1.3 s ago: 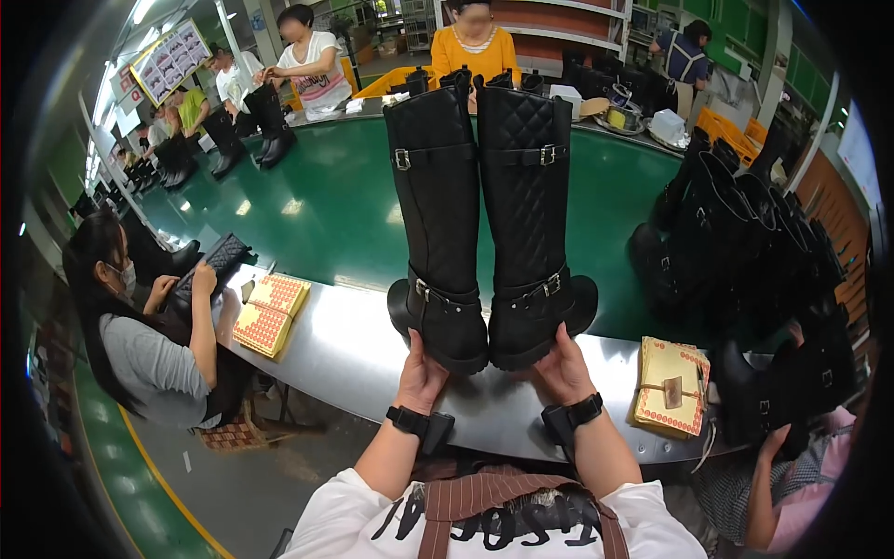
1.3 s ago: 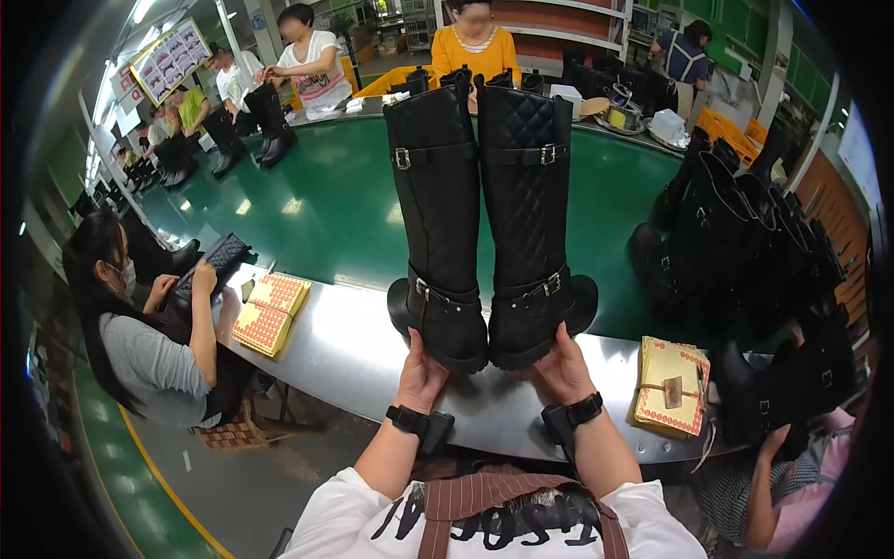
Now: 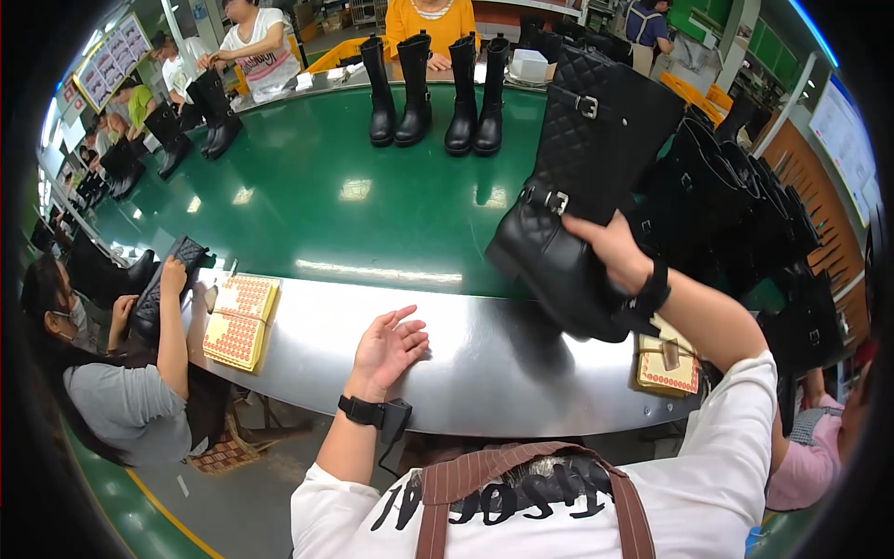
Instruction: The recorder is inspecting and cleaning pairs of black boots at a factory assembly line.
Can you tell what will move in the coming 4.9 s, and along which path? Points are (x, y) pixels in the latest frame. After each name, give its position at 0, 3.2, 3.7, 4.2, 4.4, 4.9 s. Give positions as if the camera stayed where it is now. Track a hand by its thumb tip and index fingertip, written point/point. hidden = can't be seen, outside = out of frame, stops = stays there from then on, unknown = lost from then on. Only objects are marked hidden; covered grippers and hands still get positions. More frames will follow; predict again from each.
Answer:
black quilted buckle boot: (636, 182) (550, 103) stops
black quilted buckle boot: (580, 189) (519, 102) stops
pair of tall black buckle boots: (691, 210) (691, 210) (691, 210) (691, 210) (691, 210) (663, 208)
right hand: (567, 220)/(577, 200) (451, 156)/(462, 141) (451, 157)/(460, 142) (444, 181)/(442, 175) (468, 213)/(467, 196) (699, 181)/(723, 172)

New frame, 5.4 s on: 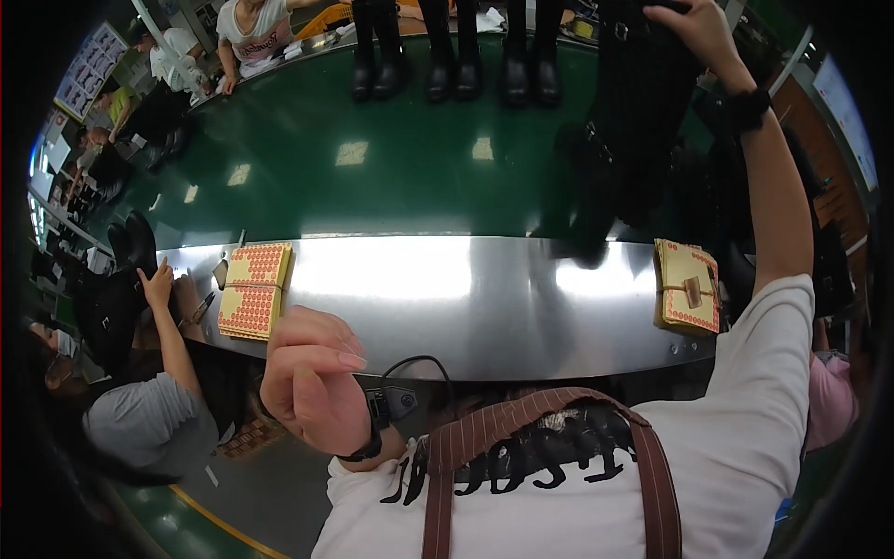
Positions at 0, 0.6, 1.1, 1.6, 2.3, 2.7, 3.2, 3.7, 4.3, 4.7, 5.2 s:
pair of tall black buckle boots: (629, 126) (364, 123) (339, 122) stops
black quilted zip boot: (643, 75) (643, 75) (643, 75) (634, 78) (617, 101) (550, 233) (470, 229) (431, 235) (407, 253) (431, 300) (430, 301)
black quilted zip boot: (673, 82) (673, 82) (673, 82) (656, 93) (651, 107) (638, 213) (598, 212) (600, 213) (601, 214) (607, 266) (603, 267)
left hand: (308, 375)/(353, 365) (296, 308)/(325, 319) (371, 256)/(392, 274) (435, 248)/(447, 267) (531, 275)/(514, 252) (565, 302)/(507, 215) (508, 314)/(472, 271) (475, 311)/(454, 275) (455, 316)/(437, 284) (464, 310)/(484, 296) (457, 316)/(486, 298)
right hand: (650, 14)/(660, 16) (345, 96)/(363, 77) (493, 42)/(503, 25) (641, 55)/(659, 39) (654, 71)/(671, 63) (623, 274)/(661, 202) (575, 300)/(581, 249) (561, 303)/(565, 278) (561, 296)/(565, 275) (596, 295)/(565, 290) (602, 308)/(566, 298)

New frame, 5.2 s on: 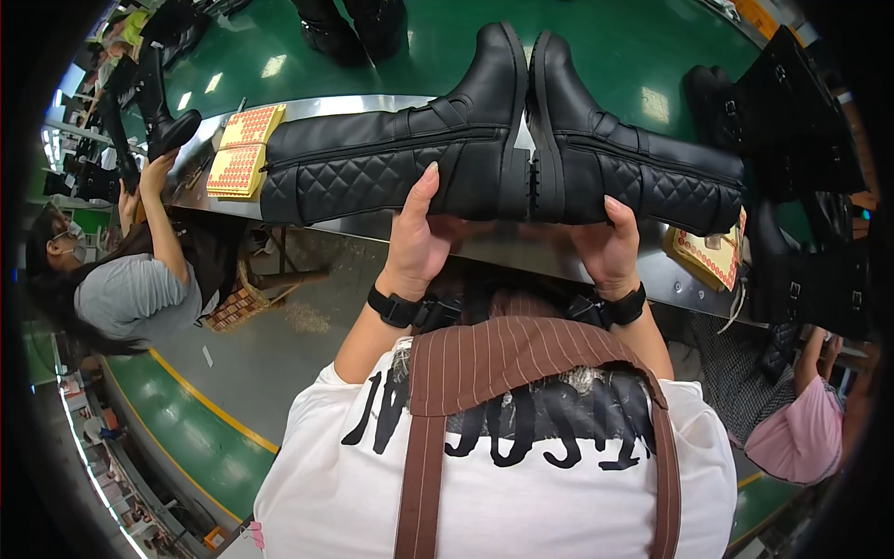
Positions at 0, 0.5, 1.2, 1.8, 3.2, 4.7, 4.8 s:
black quilted zip boot: (412, 157) (376, 146) (650, 211) (595, 120) (466, 39) (387, 58) (389, 58)
black quilted zip boot: (622, 161) (665, 163) (616, 88) (723, 102) (583, 45) (485, 68) (488, 64)
left hand: (431, 168)/(473, 157) (474, 168)/(482, 151) (505, 164)/(494, 93) (444, 129)/(499, 119) (421, 130)/(455, 111) (432, 148)/(496, 140) (431, 149)/(496, 142)
right hand: (611, 202)/(569, 180) (553, 197)/(548, 159) (655, 143)/(611, 123) (623, 144)/(574, 129) (628, 142)/(590, 126) (537, 142)/(566, 145) (550, 139)/(567, 140)

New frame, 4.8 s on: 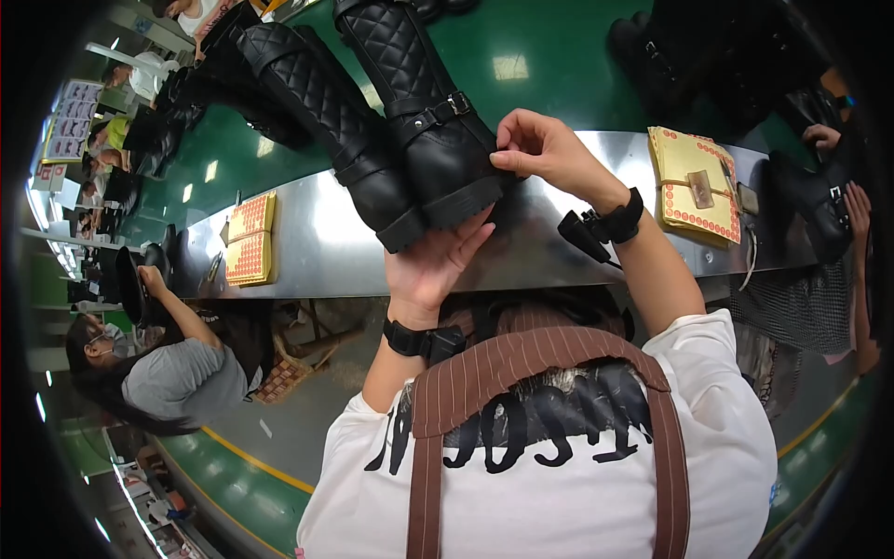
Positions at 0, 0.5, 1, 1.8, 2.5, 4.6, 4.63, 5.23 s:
black quilted zip boot: (332, 137) (314, 127) (312, 133) (312, 135) (330, 140) (453, 39) (458, 26) outside
black quilted zip boot: (419, 112) (403, 105) (405, 111) (411, 113) (420, 120) (520, 40) (520, 20) outside
left hand: (395, 204)/(449, 179) (385, 208)/(437, 180) (382, 211)/(432, 182) (389, 212)/(440, 184) (391, 211)/(443, 187) (415, 177)/(464, 163) (412, 176)/(460, 163) (400, 192)/(428, 186)
right hand: (488, 162)/(510, 155) (541, 189)/(543, 182) (674, 198)/(674, 192) (676, 196)/(675, 193) (542, 190)/(542, 183) outside outside outside

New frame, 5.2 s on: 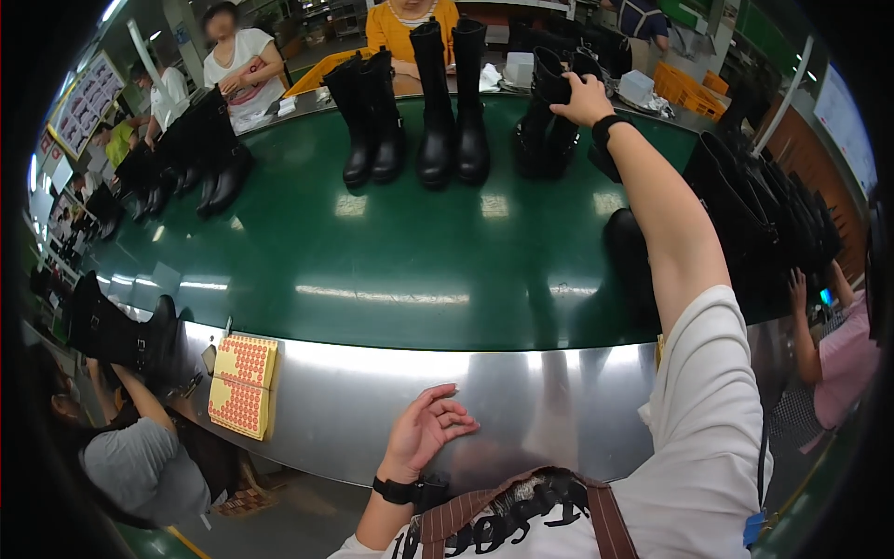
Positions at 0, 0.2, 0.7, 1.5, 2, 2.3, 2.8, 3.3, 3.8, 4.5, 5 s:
black quilted zip boot: (564, 129) (642, 253) stops
tall black quilted boot: (684, 231) (684, 231) (686, 233) (673, 222) (620, 382) (471, 367) (449, 495) (461, 503) (436, 512) (451, 465) (465, 445)
tall black quilted boot: hidden hidden (730, 229) (708, 230) (717, 385) (673, 430) (702, 417) (710, 419) stops
left hand: (426, 393)/(455, 390) (427, 394)/(456, 393) (431, 389)/(458, 386) (424, 387)/(447, 385) (590, 462)/(542, 385) (505, 439)/(480, 406) (467, 557)/(288, 527) outside outside outside outside
right hand: (553, 108)/(562, 75) (548, 88)/(555, 60) (738, 239)/(745, 206) (723, 180)/(733, 156) (685, 439)/(730, 385) (704, 405)/(738, 387) (742, 421)/(762, 419) (535, 460)/(550, 355) (525, 385)/(504, 369) (502, 388)/(496, 351) (522, 383)/(507, 353)

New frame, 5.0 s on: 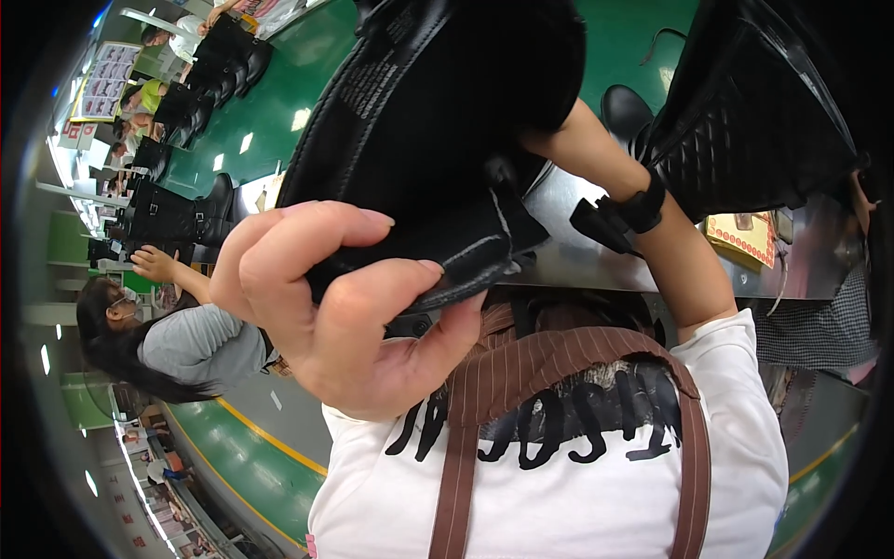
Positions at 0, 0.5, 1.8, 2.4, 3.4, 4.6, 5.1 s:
tall black quilted boot: (433, 147) (430, 136) (398, 144) (404, 126) (398, 146) stops
tall black quilted boot: (740, 126) (740, 126) (740, 126) (740, 126) (718, 149) (707, 127) (682, 124)
left hand: (449, 284)/(419, 280) (449, 228)/(403, 238) (499, 242)/(468, 214) (506, 239)/(482, 215) (617, 226)/(603, 211) (588, 266)/(581, 268) (502, 220)/(477, 191)
right hand: (523, 130)/(500, 95) (521, 143)/(498, 115) (510, 208)/(523, 234) (535, 123)/(553, 207) unknown

